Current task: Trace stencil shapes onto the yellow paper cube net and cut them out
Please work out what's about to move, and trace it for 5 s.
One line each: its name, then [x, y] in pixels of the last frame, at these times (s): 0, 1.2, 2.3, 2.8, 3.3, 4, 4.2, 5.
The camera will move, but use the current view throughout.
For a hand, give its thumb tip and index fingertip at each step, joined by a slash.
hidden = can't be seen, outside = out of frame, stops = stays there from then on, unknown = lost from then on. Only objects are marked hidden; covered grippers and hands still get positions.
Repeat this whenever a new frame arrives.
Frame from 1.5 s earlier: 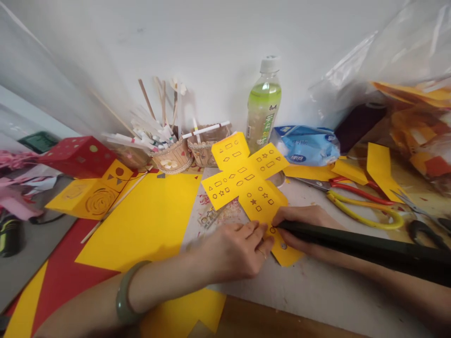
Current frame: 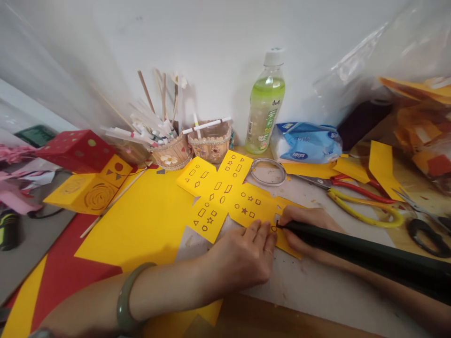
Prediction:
yellow paper cube net: [231, 196] [218, 256] [220, 260] [228, 281] [229, 281] [229, 281] [229, 281] [220, 282]
black utility knife: [366, 253] [384, 242] [365, 240] [356, 238] [354, 225] [357, 211] [358, 221] [396, 212]
left hand: [268, 245]/[274, 232] [236, 201]/[238, 201] [252, 224]/[268, 220] [264, 233]/[271, 221] [260, 233]/[269, 219] [256, 230]/[266, 217] [256, 230]/[266, 217] [275, 226]/[270, 210]
right hand: [285, 231]/[285, 232] [284, 225]/[282, 229] [284, 223]/[283, 223] [283, 219]/[283, 221] [281, 220]/[283, 221] [281, 215]/[284, 216] [280, 217]/[282, 218] [294, 201]/[294, 201]

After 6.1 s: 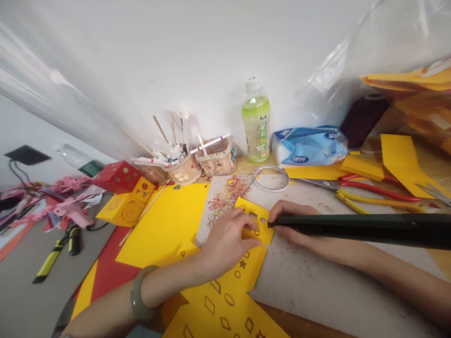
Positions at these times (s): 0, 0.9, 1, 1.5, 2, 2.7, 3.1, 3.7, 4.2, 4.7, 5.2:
yellow paper cube net: [225, 289] [220, 290] [220, 289] [220, 289] [219, 288] [219, 289] [208, 272] [205, 269] [208, 257] [214, 254] [237, 232]
black utility knife: [361, 227] [340, 239] [338, 240] [332, 262] [328, 258] [320, 226] [329, 221] [349, 237] [354, 232] [368, 229] outside
left hand: [256, 240]/[254, 233] [252, 230]/[256, 232] [251, 230]/[256, 233] [252, 228]/[256, 233] [250, 229]/[256, 234] [252, 228]/[257, 231] [261, 227]/[262, 229] [260, 230]/[262, 235] [224, 179]/[232, 171] [225, 219]/[222, 222] [258, 198]/[263, 206]
right hand: [276, 225]/[274, 228] [269, 233]/[262, 231] [268, 233]/[262, 231] [266, 240]/[267, 239] [264, 238]/[267, 237] [262, 223]/[268, 219] [266, 221]/[271, 214] [268, 223]/[273, 220] [270, 223]/[274, 221] [278, 214]/[282, 206] [340, 195]/[344, 179]

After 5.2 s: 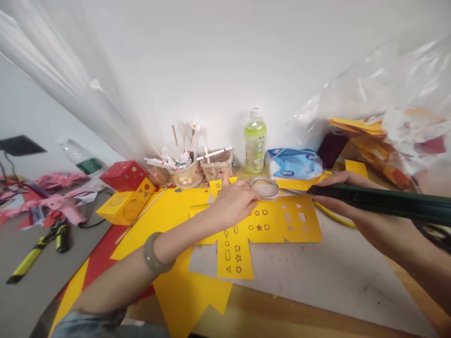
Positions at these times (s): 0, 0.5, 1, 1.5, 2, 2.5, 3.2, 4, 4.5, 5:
yellow paper cube net: [240, 225] [257, 238] [259, 239] [257, 238] [257, 238] [256, 238] [256, 239] [253, 237] [241, 224] [242, 227]
black utility knife: [381, 201] [443, 213] [361, 212] [348, 229] [338, 231] [335, 243] [332, 241] [336, 208] [334, 227] [327, 228]
left hand: [255, 200]/[259, 208] [264, 209]/[269, 209] [268, 214]/[274, 219] [267, 217]/[274, 222] [268, 217]/[274, 222] [269, 217]/[274, 222] [269, 218]/[274, 222] [263, 214]/[272, 224] [261, 213]/[269, 224] [260, 213]/[267, 228]
right hand: [315, 196]/[318, 186] [331, 203]/[344, 204] [290, 208]/[289, 209] [285, 218]/[285, 219] [282, 219]/[284, 222] [283, 225]/[283, 226] [285, 225]/[286, 226] [293, 207]/[297, 211] [278, 220]/[282, 223] [276, 222]/[279, 225]

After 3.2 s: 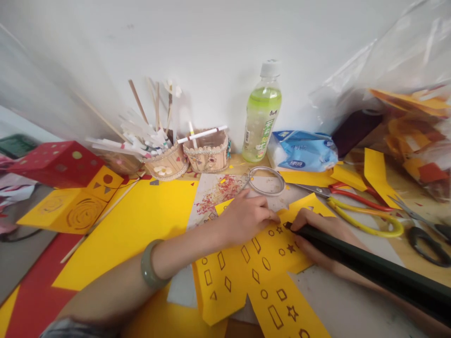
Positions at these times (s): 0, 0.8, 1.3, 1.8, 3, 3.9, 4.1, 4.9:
yellow paper cube net: [258, 252] [256, 251] [239, 233] [240, 235] [240, 238] [239, 240] [254, 241] [257, 248]
black utility knife: [369, 267] [392, 228] [384, 255] [367, 250] [362, 260] [369, 263] [382, 237] [368, 238]
left hand: [273, 221]/[278, 224] [266, 216]/[276, 227] [263, 214]/[273, 228] [261, 214]/[269, 233] [264, 214]/[268, 233] [261, 212]/[270, 227] [263, 207]/[274, 213] [268, 218]/[267, 222]
right hand: [296, 233]/[298, 236] [317, 217]/[318, 220] [292, 232]/[297, 236] [287, 232]/[289, 235] [292, 242]/[295, 242] [297, 240]/[296, 242] [312, 215]/[314, 213] [289, 217]/[288, 213]

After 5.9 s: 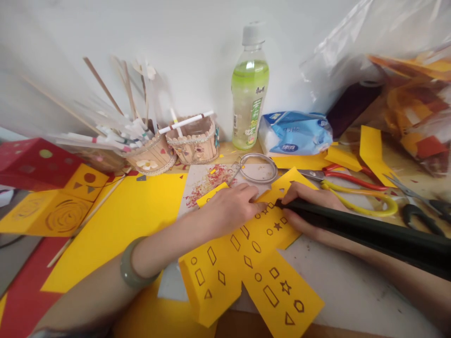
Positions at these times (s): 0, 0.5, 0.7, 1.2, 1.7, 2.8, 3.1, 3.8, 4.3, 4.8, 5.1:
yellow paper cube net: [249, 236] [268, 235] [295, 243] [311, 264] [309, 257] [305, 261] [307, 260] [310, 265] stops
black utility knife: [366, 231] [397, 208] [408, 194] [380, 228] [352, 243] [334, 248] [340, 242] [384, 217] [386, 225] [358, 238] [351, 237]
left hand: [263, 207]/[255, 206] [254, 199]/[257, 206] [256, 212]/[269, 220] [272, 252]/[272, 244] [276, 254]/[276, 239] [278, 251]/[272, 239] [280, 251]/[273, 239] [264, 226]/[263, 218] [268, 208]/[275, 213] [267, 212]/[278, 218] [271, 214]/[273, 217]
right hand: [285, 211]/[287, 209] [308, 186]/[315, 183] [310, 187]/[316, 180] [287, 214]/[289, 213] [282, 220]/[284, 220] [290, 228]/[291, 229] [290, 223]/[289, 222] [300, 202]/[304, 200] [306, 210]/[306, 207] [296, 218]/[298, 222] [294, 217]/[295, 220]

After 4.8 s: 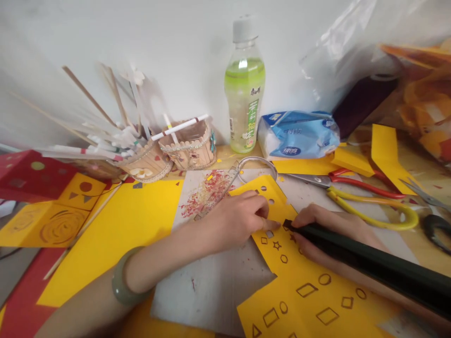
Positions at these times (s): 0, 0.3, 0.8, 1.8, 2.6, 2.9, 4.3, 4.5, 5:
yellow paper cube net: [311, 286] [311, 285] [309, 285] [312, 285] [271, 275] [242, 240] stops
black utility knife: [369, 261] [361, 259] [359, 269] [381, 275] [425, 243] [403, 274] [386, 250] [385, 252] [366, 281]
left hand: [266, 223]/[278, 228] [270, 225]/[273, 227] [275, 225]/[260, 223] [266, 222]/[264, 224] [215, 230]/[229, 235] [241, 199]/[243, 202] [261, 243]/[276, 238] stops
right hand: [297, 232]/[299, 237] [296, 231]/[296, 234] [297, 233]/[299, 240] [300, 238]/[302, 243] [293, 245]/[295, 238] [290, 239]/[293, 237] [299, 229]/[298, 230] [301, 230]/[298, 232] [302, 239]/[301, 243]

